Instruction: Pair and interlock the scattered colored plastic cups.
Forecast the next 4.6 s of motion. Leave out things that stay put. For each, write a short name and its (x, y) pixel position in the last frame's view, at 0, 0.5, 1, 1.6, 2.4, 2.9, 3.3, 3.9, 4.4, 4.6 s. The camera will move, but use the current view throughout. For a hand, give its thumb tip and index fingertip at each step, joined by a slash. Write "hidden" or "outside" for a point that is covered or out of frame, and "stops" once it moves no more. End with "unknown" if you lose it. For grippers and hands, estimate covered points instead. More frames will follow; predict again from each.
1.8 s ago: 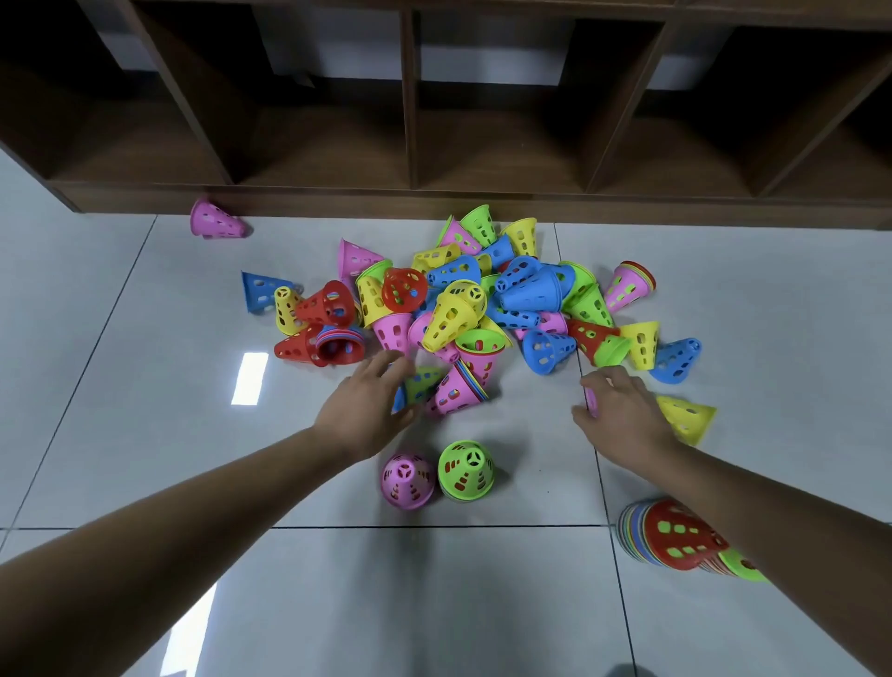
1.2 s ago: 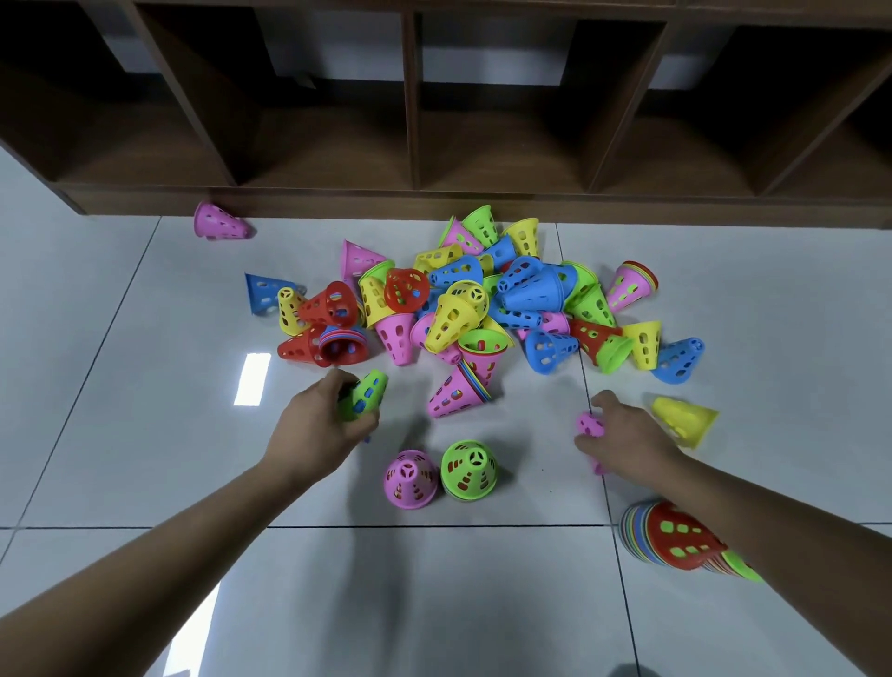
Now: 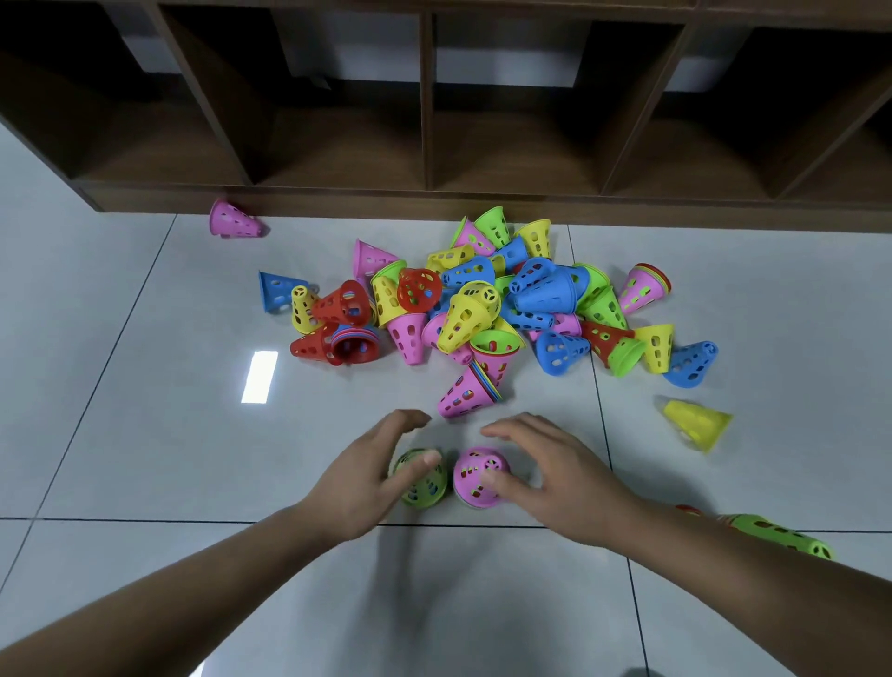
yellow plastic cup: (461, 324) (461, 324) (470, 354) (470, 386) (414, 392) (391, 425) (389, 397) (420, 480) stops
pink plastic cup: (493, 362) (492, 360) (510, 372) (523, 432) (525, 458) (543, 411) (540, 400) (487, 477) (479, 482) (479, 482)
left hand: (434, 452)/(428, 421) (456, 351)/(429, 325) (453, 333)/(439, 312) (468, 400)/(488, 355) (410, 384)/(400, 388) (375, 450)/(397, 408) (400, 417)/(395, 381) (429, 497)/(433, 454) (392, 414)/(390, 393) (343, 378)/(337, 344)
right hand: (487, 474)/(484, 434) (511, 363)/(501, 339) (518, 382)/(531, 386) (543, 430)/(544, 405) (563, 469)/(547, 446) (533, 431)/(543, 398) (525, 417)/(542, 392) (485, 504)/(489, 454) (547, 470)/(525, 428) (575, 445)/(568, 408)

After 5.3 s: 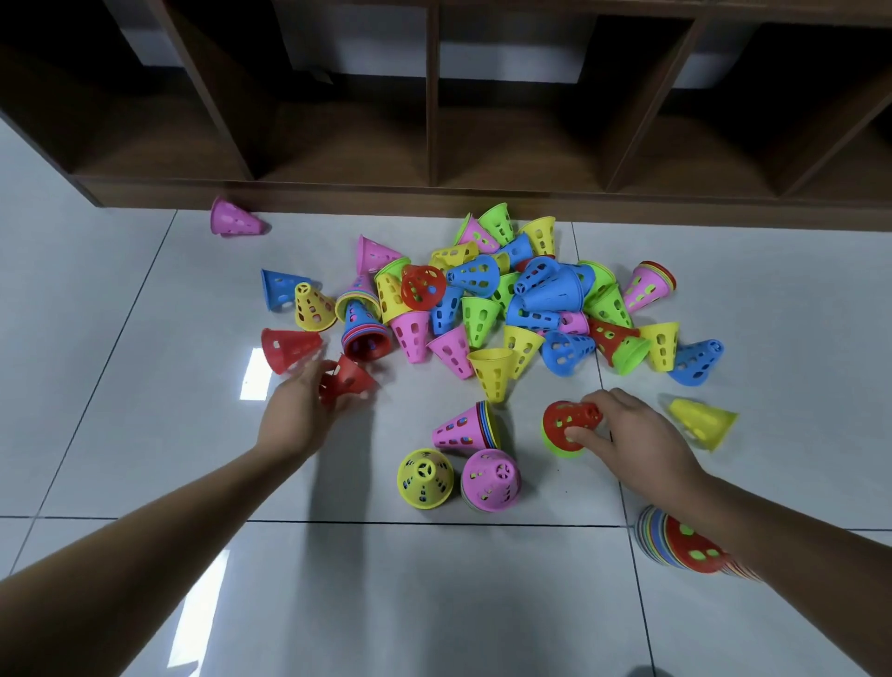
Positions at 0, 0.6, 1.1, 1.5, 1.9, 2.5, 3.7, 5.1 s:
red plastic cup: (569, 423) (524, 464) (493, 480) (491, 481) (491, 481) (491, 481) hidden hidden
green plastic cup: (556, 448) (556, 448) (556, 448) (554, 434) (557, 435) (531, 430) (484, 483) (484, 483)
red plastic cup: (346, 380) (388, 439) (426, 482) (427, 482) (427, 482) (427, 482) hidden hidden
red plastic cup: (288, 348) (299, 366) (299, 366) (299, 366) (305, 366) (360, 402) (422, 483) (422, 483)
short cup stack with blue outer cup: (364, 332) (364, 332) (364, 332) (364, 332) (364, 332) (364, 332) (364, 332) (379, 404)
short cup stack with pink outer cup: (468, 429) (468, 429) (468, 429) (468, 429) (468, 429) (468, 429) (466, 430) (519, 413)
left hand: (358, 396)/(334, 363) (380, 460)/(382, 418) (426, 504)/(446, 461) (381, 406)/(374, 392) (321, 370)/(302, 363) (377, 416)/(365, 376) (375, 403)/(371, 378) (396, 421)/(375, 390)
right hand: (571, 430)/(586, 410) (526, 476)/(548, 449) (497, 498)/(497, 449) (564, 454)/(557, 430) (569, 443)/(563, 416) (556, 431)/(558, 413) (497, 430)/(501, 440) (517, 442)/(520, 406)

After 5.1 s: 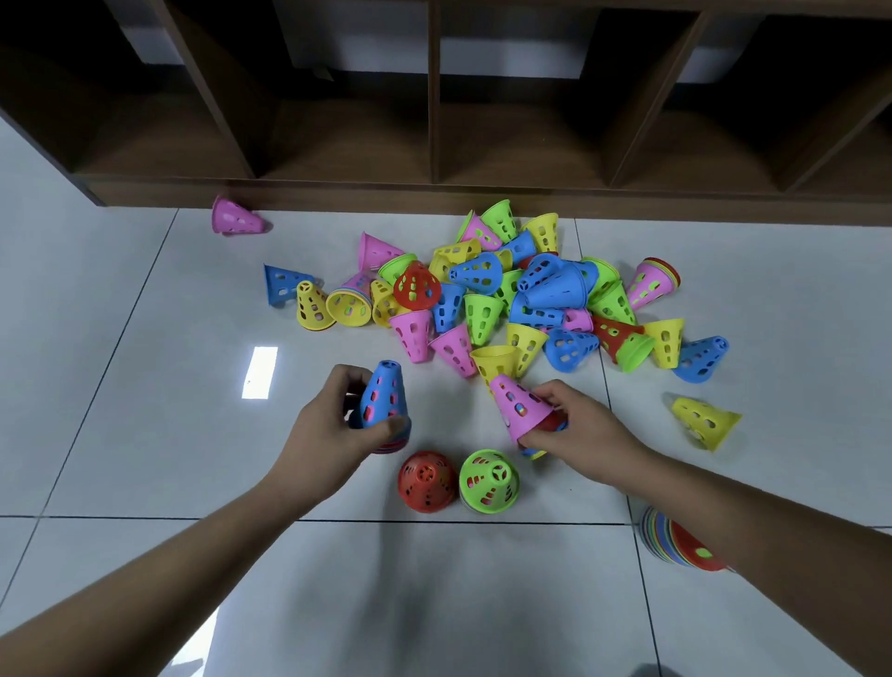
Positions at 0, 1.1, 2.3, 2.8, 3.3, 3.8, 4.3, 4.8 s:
short cup stack with blue outer cup: (383, 402) (427, 479) (431, 484) (431, 484) (431, 484) (431, 484) hidden hidden
short cup stack with pink outer cup: (523, 410) (492, 480) (488, 478) (488, 478) (488, 478) (488, 478) (488, 478) hidden
pink plastic cup: (413, 334) (413, 334) (419, 343) (395, 406) (386, 405) (428, 444) (429, 480) (430, 480)
yellow plastic cup: (495, 363) (495, 363) (495, 376) (529, 435) (547, 414) (538, 417) (510, 473) (490, 477)
left hand: (400, 419)/(378, 388) (442, 503)/(428, 451) (412, 362)/(417, 334) (389, 441)/(387, 392) (393, 423)/(372, 400) (431, 461)/(416, 401) (432, 498)/(430, 453) (407, 429)/(406, 408)
right hand: (521, 439)/(524, 403) (496, 523)/(494, 442) (527, 389)/(507, 378) (541, 432)/(546, 411) (578, 421)/(553, 383) (545, 416)/(550, 395) (517, 466)/(528, 439) (540, 439)/(540, 422)

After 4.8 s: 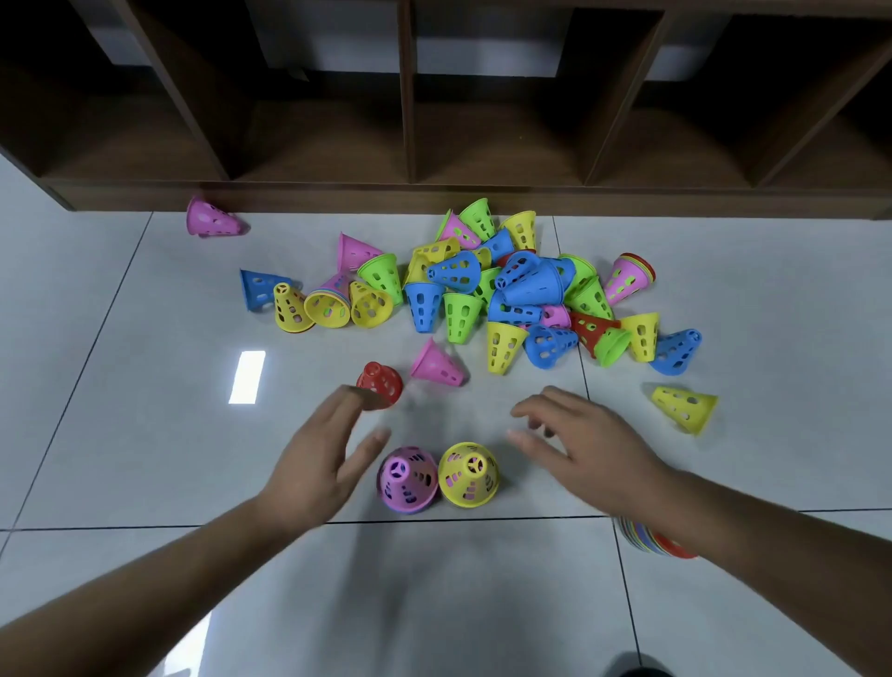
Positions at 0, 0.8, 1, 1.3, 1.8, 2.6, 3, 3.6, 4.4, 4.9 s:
red plastic cup: (379, 384) (405, 403) (409, 402) (406, 400) (406, 473) (408, 479) (408, 479) (408, 479) hidden hidden
yellow plastic cup: (684, 408) (662, 416) (628, 420) (557, 416) (472, 465) (470, 473) (470, 473) (470, 473) (470, 473) hidden
pink plastic cup: (436, 366) (436, 366) (436, 366) (436, 366) (436, 366) (438, 382) (402, 399) (369, 392) (407, 476) (412, 469)
yellow plastic cup: (503, 346) (503, 346) (503, 346) (503, 346) (503, 346) (500, 347) (499, 369) (526, 401) (517, 414) (470, 470)
left hand: (383, 428)/(382, 408) (400, 415)/(394, 386) (405, 405)/(393, 382) (400, 397)/(387, 377) (416, 473)/(407, 440) (423, 401)/(440, 358) (388, 426)/(395, 384) (385, 410)/(372, 380) (415, 496)/(417, 444) (428, 489)/(422, 437)
right hand: (515, 435)/(516, 418) (669, 427)/(666, 396) (617, 424)/(616, 390) (542, 415)/(541, 375) (473, 467)/(464, 430) (515, 363)/(504, 342) (513, 384)/(507, 378) (516, 423)/(532, 391) (520, 401)/(534, 385) (464, 484)/(465, 458)

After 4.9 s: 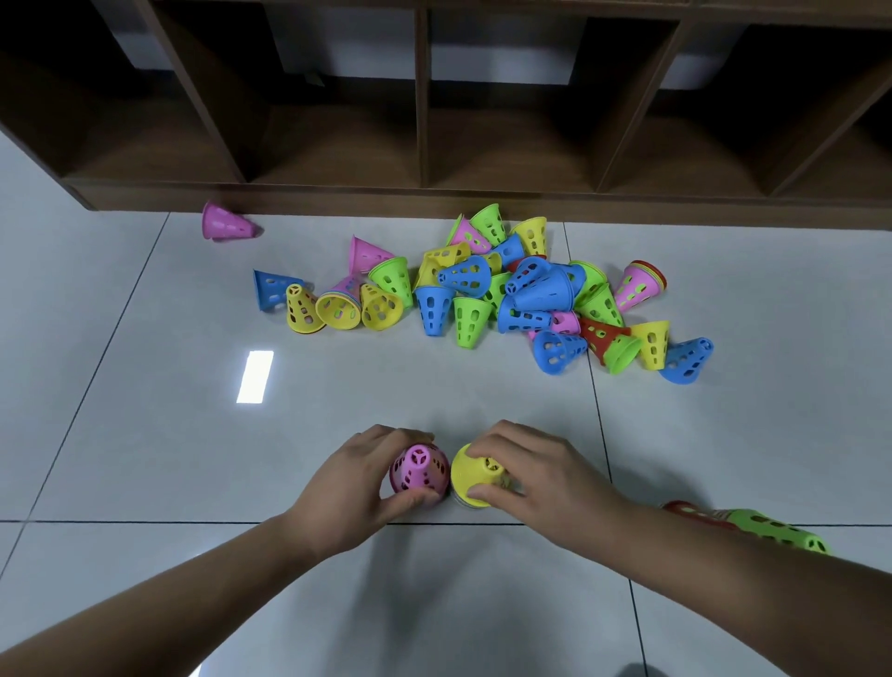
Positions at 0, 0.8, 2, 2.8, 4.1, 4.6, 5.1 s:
yellow plastic cup: (302, 310) (307, 307) (399, 428) (418, 469) stops
blue plastic cup: (557, 352) (551, 351) (562, 434) (480, 472) stops
red plastic cup: hidden hidden (359, 423) (359, 423) (373, 424) (394, 392) (417, 462)
blue plastic cup: (546, 292) (546, 292) (546, 292) (546, 292) (538, 344) (532, 397) (523, 376)
pink plastic cup: (563, 322) (563, 322) (563, 322) (563, 322) (581, 394) (527, 461) (527, 461)
blue plastic cup: (527, 275) (527, 275) (527, 275) (527, 275) (530, 298) (532, 321) (532, 321)
left hand: (435, 492)/(430, 441) (311, 322)/(302, 278) (402, 442)/(395, 402) (419, 475)/(421, 437) (370, 437)/(365, 405) (393, 412)/(385, 370) (425, 474)/(421, 433)
right hand: (472, 488)/(474, 462) (569, 358)/(564, 331) (539, 425)/(561, 403) (482, 490)/(479, 447) (532, 363)/(547, 331) (518, 399)/(537, 365) (511, 385)/(520, 353)

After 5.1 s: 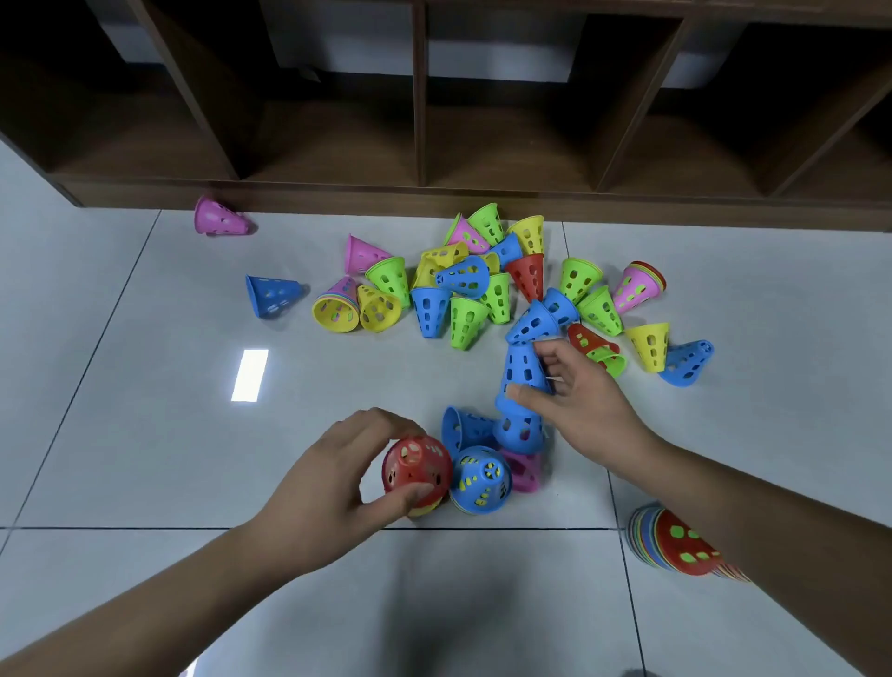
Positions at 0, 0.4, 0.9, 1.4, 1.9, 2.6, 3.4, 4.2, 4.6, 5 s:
blue plastic cup: (467, 429) (467, 429) (467, 429) (467, 424) (403, 398) (417, 485) (417, 484) (417, 484) (417, 484) hidden
blue plastic cup: (523, 380) (480, 479) (481, 482) (481, 482) (481, 482) hidden hidden hidden hidden hidden
blue plastic cup: (520, 429) (560, 419) (559, 439) (566, 432) (534, 439) (480, 487) stops
pink plastic cup: (524, 470) (524, 470) (524, 470) (524, 470) (524, 470) (516, 459) (511, 451) (525, 455) (534, 493) (535, 493)
pink cup stack with yellow inner cup: (337, 306) (337, 306) (337, 306) (337, 306) (337, 306) (337, 306) (343, 304) (328, 409) (370, 421) (424, 471)
left hand: (423, 482)/(420, 439) (426, 494)/(424, 458) (427, 415)/(434, 410) (462, 431)/(456, 406) (399, 429)/(389, 387) (413, 507)/(421, 464) (349, 350)/(345, 294) (331, 425)/(315, 404) (389, 438)/(371, 407) (444, 493)/(424, 446)
right hand: (510, 389)/(520, 356) (484, 497)/(484, 456) (549, 452)/(538, 417) (569, 441)/(569, 412) (531, 458)/(533, 421) (478, 510)/(471, 455) (508, 464)/(521, 457) (512, 466)/(538, 458) (512, 498)/(527, 442) (512, 494)/(522, 457)

